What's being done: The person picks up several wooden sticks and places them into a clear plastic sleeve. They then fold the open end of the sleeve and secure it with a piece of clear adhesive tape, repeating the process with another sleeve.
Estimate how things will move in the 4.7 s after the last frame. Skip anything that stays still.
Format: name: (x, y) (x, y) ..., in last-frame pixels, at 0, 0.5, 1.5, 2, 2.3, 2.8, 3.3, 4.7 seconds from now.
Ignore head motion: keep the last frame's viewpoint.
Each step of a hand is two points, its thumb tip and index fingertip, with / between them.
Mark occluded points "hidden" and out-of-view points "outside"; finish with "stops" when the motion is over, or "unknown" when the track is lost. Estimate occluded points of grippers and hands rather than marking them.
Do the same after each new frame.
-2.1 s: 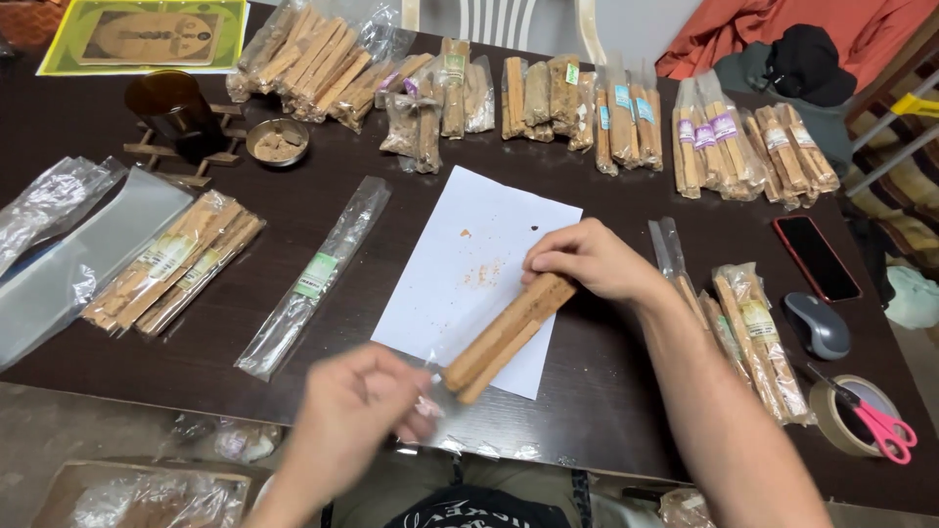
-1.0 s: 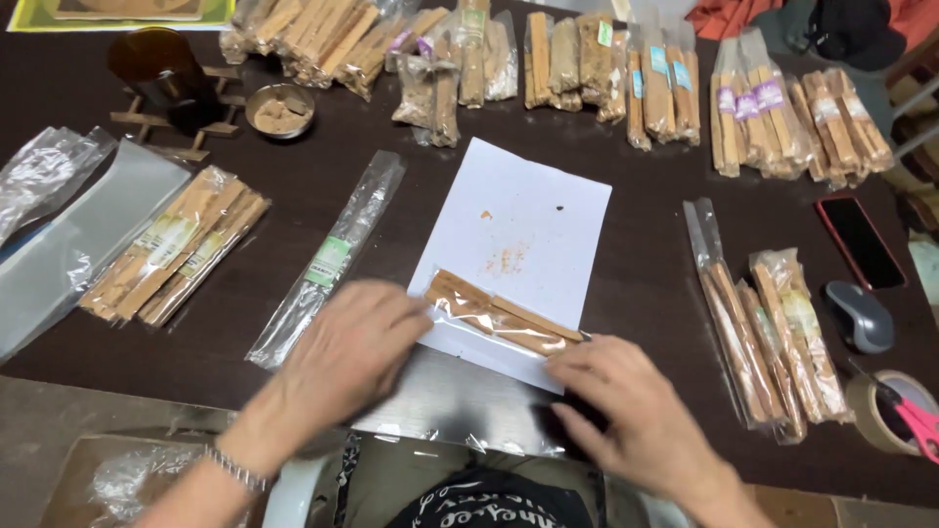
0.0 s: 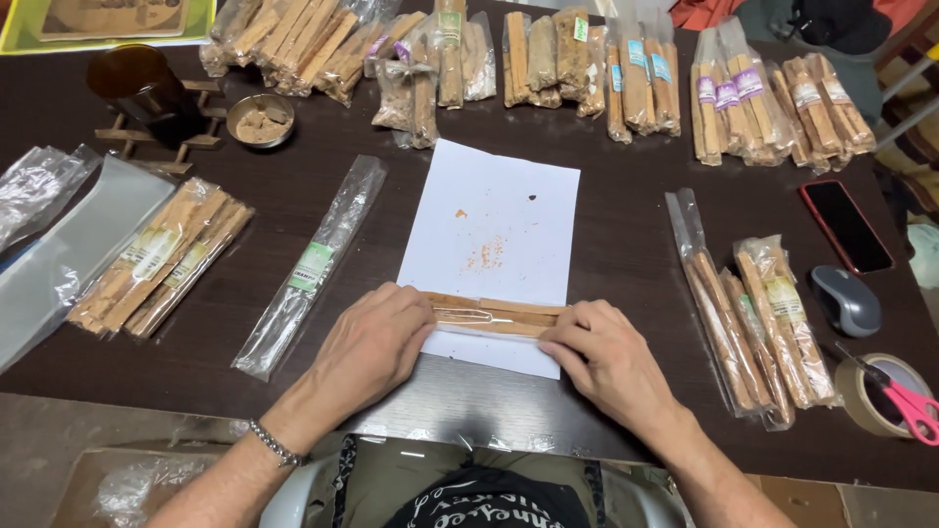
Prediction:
left hand: (431, 329)/(426, 335) (434, 317)/(420, 323) (518, 453)/(499, 447) (439, 346)/(445, 318) (436, 333)/(444, 281) (433, 352)/(424, 357) (418, 326)/(413, 335) (436, 303)/(425, 314)
right hand: (546, 343)/(542, 344) (551, 328)/(560, 336) (582, 339)/(574, 332) (531, 350)/(532, 322) (527, 332)/(518, 289) (514, 368)/(518, 346) (521, 353)/(526, 337) (503, 345)/(494, 335)

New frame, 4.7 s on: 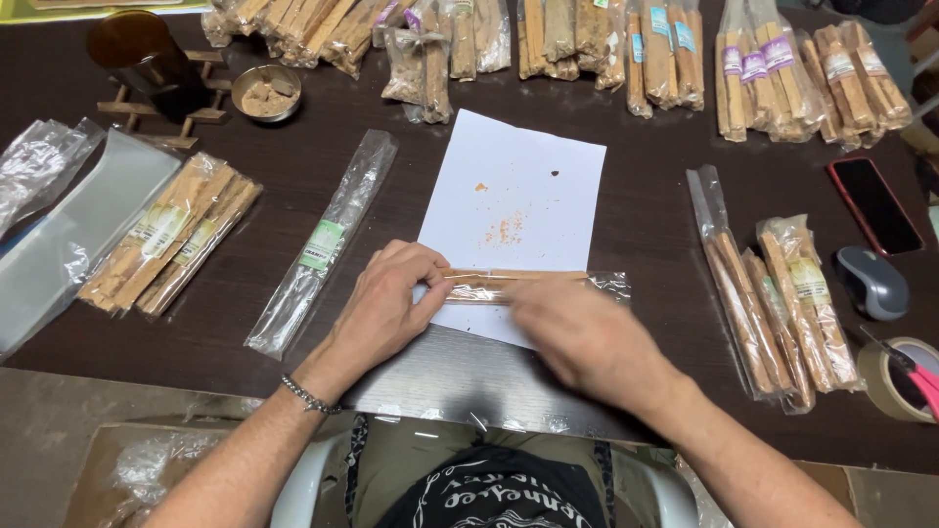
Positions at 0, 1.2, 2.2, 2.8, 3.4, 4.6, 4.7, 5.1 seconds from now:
piece of clear adhesive tape: hidden hidden (346, 453) (459, 386) (471, 279) hidden hidden hidden
left hand: (448, 286)/(436, 298) (325, 410)/(334, 450) (336, 459)/(345, 458) (467, 381)/(460, 408) (457, 284)/(439, 300) (414, 279)/(398, 262) (431, 293)/(439, 264) (500, 346)/(504, 288)
right hand: (518, 330)/(508, 319) (519, 371)/(489, 295) stops

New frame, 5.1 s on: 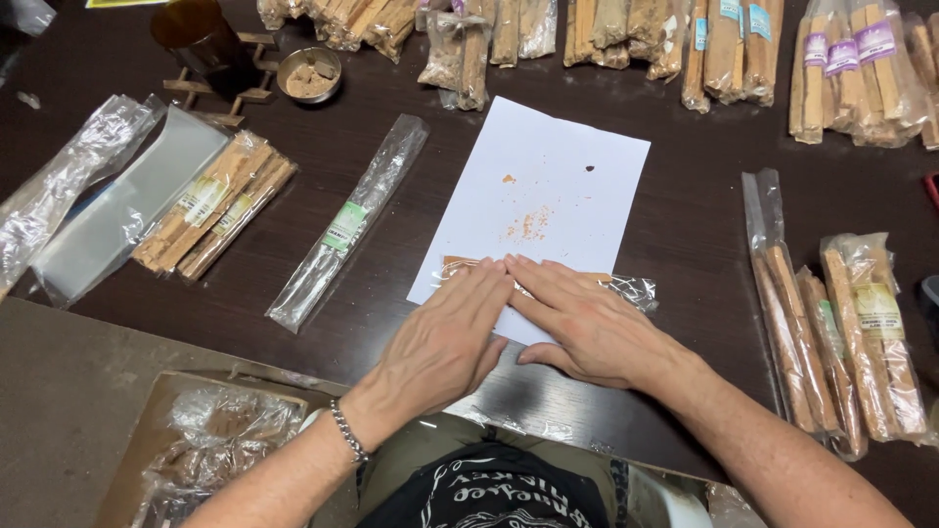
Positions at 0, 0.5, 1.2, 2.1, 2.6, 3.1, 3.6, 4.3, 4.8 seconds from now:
clear sleeve of wooden sticks: (525, 282) (528, 281) (525, 285) (524, 281) (541, 284) (658, 291) (699, 319) (691, 315) (691, 313)
left hand: (504, 338)/(513, 279) (519, 370)/(508, 272) (507, 361)/(502, 272) (500, 343)/(499, 275) (484, 288)/(500, 269) (556, 251)/(553, 270) (700, 247)/(707, 245) (674, 402)/(691, 415) (678, 399)/(684, 412)
right hand: (514, 371)/(500, 291) (514, 367)/(496, 288) (603, 352)/(593, 326) (625, 321)/(624, 305) (647, 326)/(646, 316) (773, 363)/(760, 338) (711, 431)/(701, 416) (717, 437)/(724, 405) (699, 417)/(690, 412)

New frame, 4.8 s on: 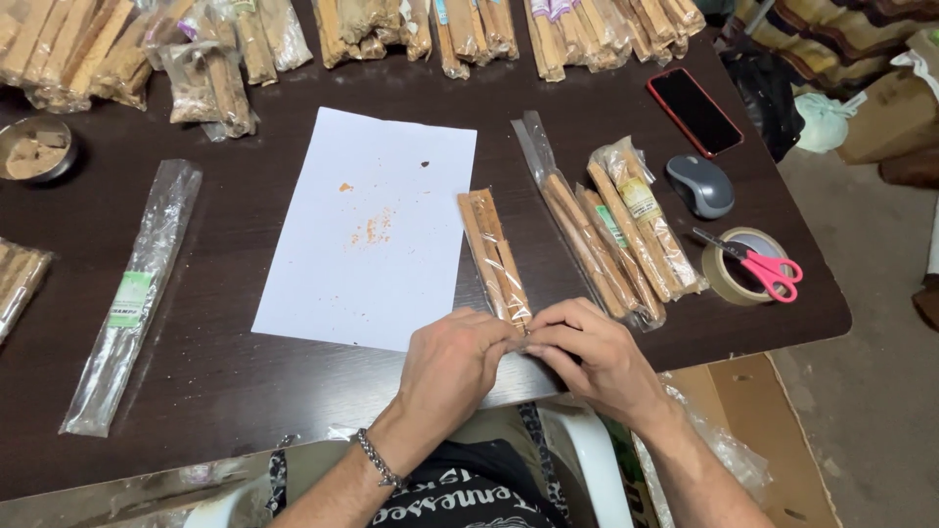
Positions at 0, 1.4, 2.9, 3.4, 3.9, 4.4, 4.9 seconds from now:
left hand: (509, 339)/(518, 348) (497, 282)/(490, 277) (453, 263)/(456, 251) (204, 490)/outside (252, 446)/(265, 482) (265, 477)/(260, 505) (241, 487)/(258, 510)
right hand: (530, 347)/(523, 345) (524, 297)/(529, 307) (471, 405)/(492, 312) (481, 402)/(495, 310) stops

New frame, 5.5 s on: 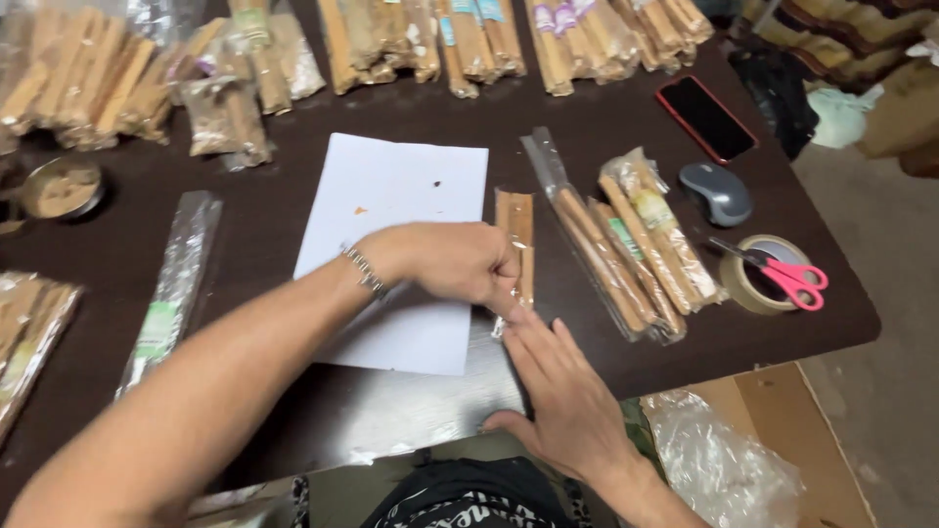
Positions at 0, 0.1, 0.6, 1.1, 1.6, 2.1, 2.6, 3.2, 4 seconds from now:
clear sleeve of wooden sticks: (515, 261) (515, 264) (509, 270) (507, 269) (509, 269) (510, 272) (505, 270) (502, 280) (515, 266)
left hand: (523, 320)/(479, 302) (518, 314)/(490, 293) (520, 303)/(513, 295) (516, 316)/(510, 287) (518, 311)/(509, 288) (527, 324)/(515, 297) (507, 324)/(519, 295) (503, 305)/(521, 267) (512, 242)/(513, 242)

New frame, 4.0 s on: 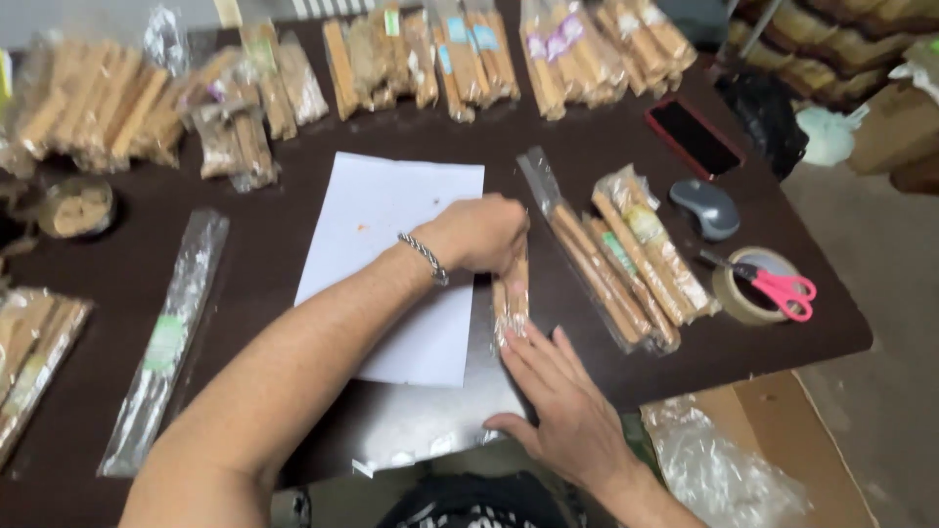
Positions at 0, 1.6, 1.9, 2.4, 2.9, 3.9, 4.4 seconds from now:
clear sleeve of wooden sticks: (511, 282) (326, 261) (196, 426) (129, 456) (147, 400) (235, 329) (235, 329)
empty clear sleeve with green label: (166, 342) (166, 342) (166, 342) (166, 342) (166, 342) (110, 300) (160, 324)
white sheet of paper: (389, 265) (389, 265) (389, 265) (389, 265) (399, 268) (423, 263) (407, 274)
left hand: (507, 258)/(508, 257) (319, 338)/(328, 268) (183, 416)/(207, 370) (116, 439)/(145, 399) (141, 377)/(161, 377) (106, 343)/(77, 349) (156, 392)/(163, 375)

